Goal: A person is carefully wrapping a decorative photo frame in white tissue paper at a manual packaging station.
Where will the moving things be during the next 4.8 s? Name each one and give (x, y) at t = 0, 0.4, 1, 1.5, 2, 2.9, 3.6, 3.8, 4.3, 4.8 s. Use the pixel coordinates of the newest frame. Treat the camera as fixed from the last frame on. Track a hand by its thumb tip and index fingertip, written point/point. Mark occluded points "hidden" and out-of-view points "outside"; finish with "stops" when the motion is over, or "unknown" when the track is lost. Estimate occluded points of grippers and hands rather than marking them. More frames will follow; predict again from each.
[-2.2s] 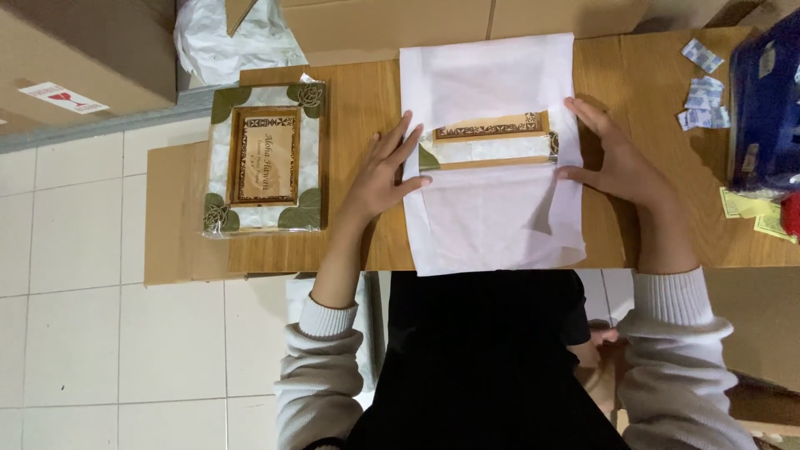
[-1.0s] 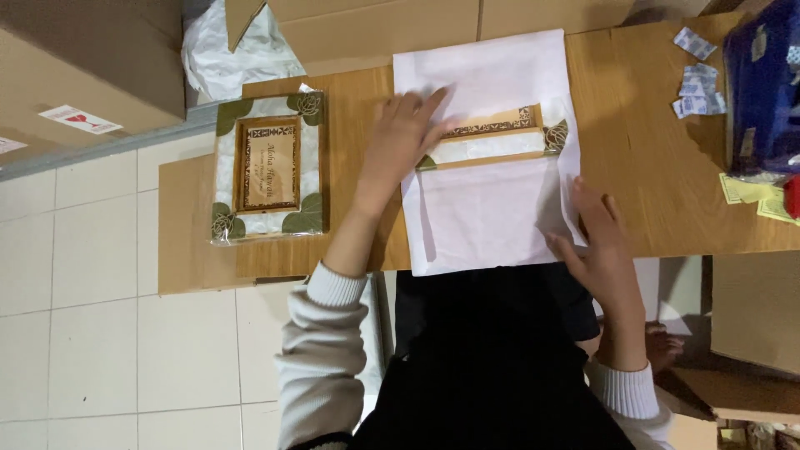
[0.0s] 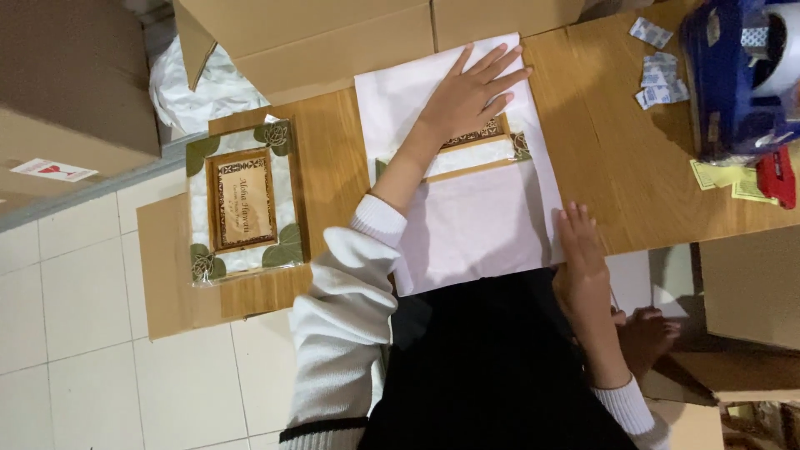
left hand: (510, 96)/(529, 70) (510, 96)/(533, 72) (513, 95)/(533, 68) (517, 98)/(536, 68) (443, 98)/(458, 71) (392, 183)/(396, 167) (376, 181)/(390, 166) (384, 182)/(384, 162) (392, 183)/(387, 161) (363, 200)/(372, 152)
right hand: (586, 262)/(560, 215) (613, 224)/(602, 197) (516, 172)/(510, 126) (516, 158)/(516, 130) (522, 152)/(520, 106) (518, 153)/(519, 107) (518, 152)/(519, 106) (519, 153)/(519, 108) (520, 151)/(521, 109) (577, 158)/(535, 138)

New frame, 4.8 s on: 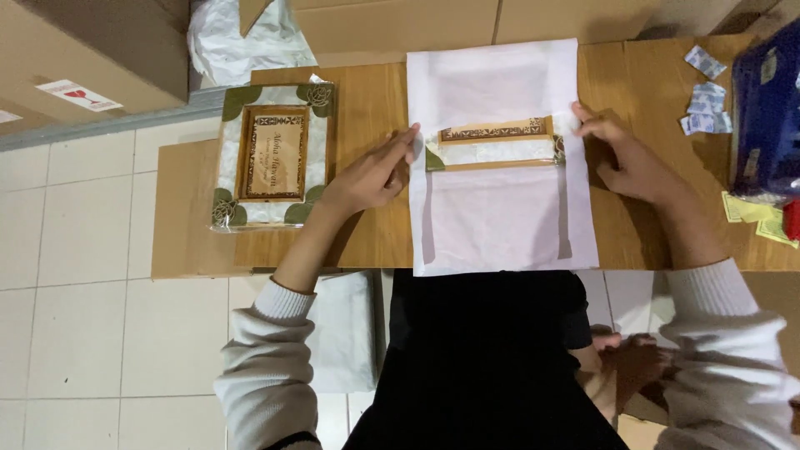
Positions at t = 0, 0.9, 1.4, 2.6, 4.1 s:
photo frame in white tissue paper: (499, 153) (496, 149) (495, 135) (498, 115) (497, 130)
left hand: (395, 174)/(415, 127) (411, 196)/(418, 185) (416, 199)/(417, 183) (427, 172)/(427, 150) (428, 184)/(422, 160)
right hand: (612, 169)/(577, 142) (584, 180)/(567, 170) (586, 166)/(572, 164) (582, 171)/(585, 161) (571, 199)/(563, 178)

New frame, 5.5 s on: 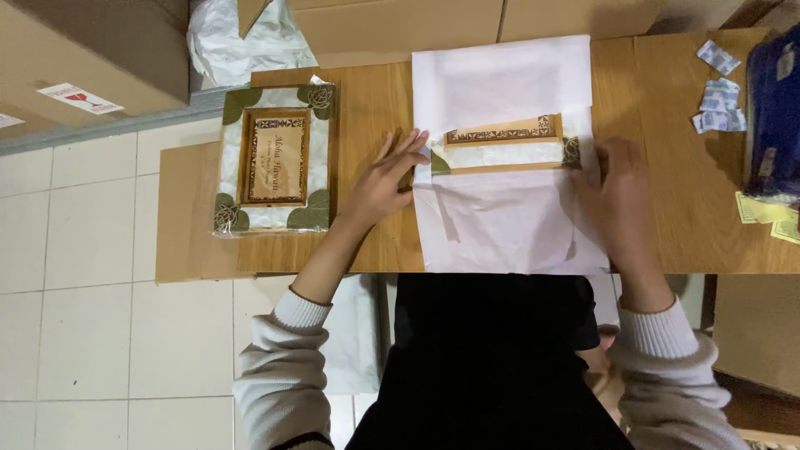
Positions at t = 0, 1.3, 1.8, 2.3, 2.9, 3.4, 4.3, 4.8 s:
photo frame in white tissue paper: (506, 148) (506, 117) (510, 111) (504, 109) (504, 108) (508, 107) stops
left hand: (414, 185)/(425, 170) (426, 178)/(423, 171) (423, 122)/(416, 128) (423, 96)/(421, 98) (429, 93)/(429, 83) (506, 116)/(509, 78) (516, 140)/(514, 93) (517, 139)/(516, 91)
right hand: (582, 178)/(594, 164) (598, 171)/(595, 166) (602, 104)/(613, 125) (581, 77)/(584, 78) (586, 76)/(580, 74) (568, 111)/(585, 78) unknown

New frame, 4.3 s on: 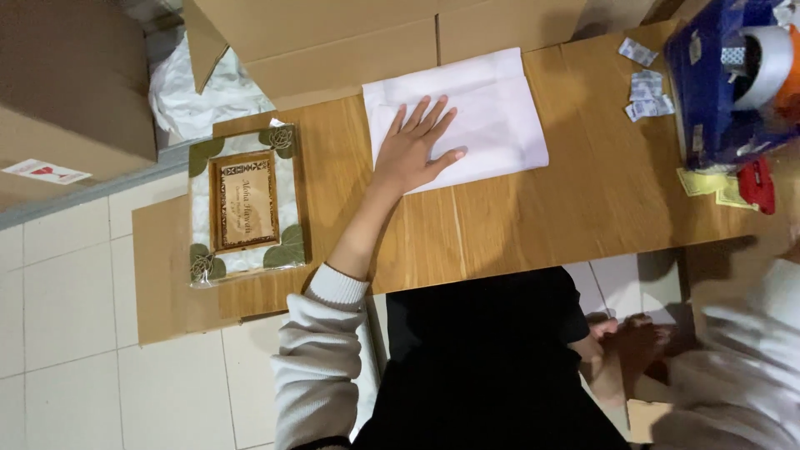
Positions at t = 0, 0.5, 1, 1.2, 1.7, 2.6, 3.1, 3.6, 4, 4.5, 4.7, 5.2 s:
piece of clear tape: hidden hidden hidden hidden hidden (778, 127) (774, 131) (745, 151) (601, 100) (434, 89) (437, 87) (432, 92)
left hand: (464, 153)/(455, 111) (464, 152)/(457, 109) (465, 152)/(457, 109) (464, 153)/(457, 108) (463, 153)/(455, 108) (463, 154)/(456, 109) (462, 155)/(454, 110) (460, 154)/(453, 110) (455, 146)/(444, 104) (450, 142)/(440, 103) (450, 139)/(429, 95) (449, 134)/(415, 84)

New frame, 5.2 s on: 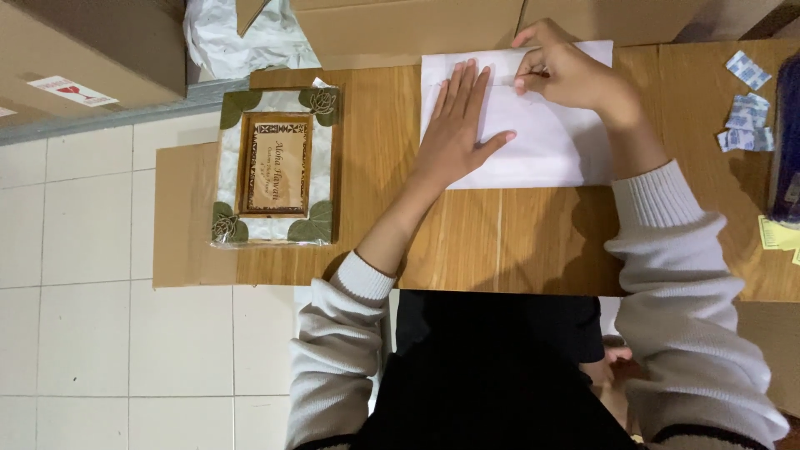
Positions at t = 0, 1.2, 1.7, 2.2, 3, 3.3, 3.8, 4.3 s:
photo frame in white tissue paper: (518, 117) (518, 117) (518, 117) (518, 117) (521, 120) (517, 98) (479, 115) (300, 285)
piece of clear tape: (505, 81) (503, 83) (507, 83) (507, 83) hidden hidden hidden (256, 285)
left hand: (513, 133)/(488, 69) (513, 134)/(502, 86) (512, 135)/(499, 85) (508, 128)/(492, 78) (444, 104)/(427, 82) (424, 90)/(413, 70) (357, 126)/(367, 104) (176, 351)/(181, 313)
right hand: (519, 82)/(517, 48) (516, 78)/(522, 50) (519, 75)/(558, 45) (511, 90)/(550, 51) (586, 95)/(623, 112) (593, 79)/(626, 65) (627, 80)/(564, 64) (495, 316)/(421, 239)

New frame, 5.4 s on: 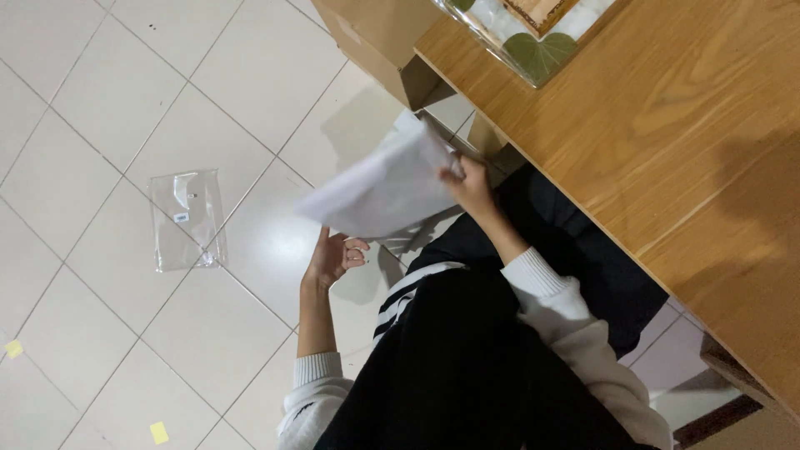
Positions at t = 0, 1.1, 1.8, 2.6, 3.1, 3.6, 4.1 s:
photo frame in white tissue paper: (381, 185) (403, 184) (398, 181) (402, 184) (405, 184) (416, 181) (417, 178)
left hand: (326, 219)/(361, 231) (357, 218)/(347, 224) (349, 206)/(335, 207) (345, 196)/(324, 195) (350, 184)/(333, 178) (376, 136)/(369, 147) (384, 130)/(380, 153)
right hand: (432, 175)/(449, 177) (447, 159)/(467, 154) (440, 150)/(447, 142) (447, 161)/(456, 148) (449, 161)/(459, 149) (465, 165)/(469, 186) (432, 178)/(437, 199)

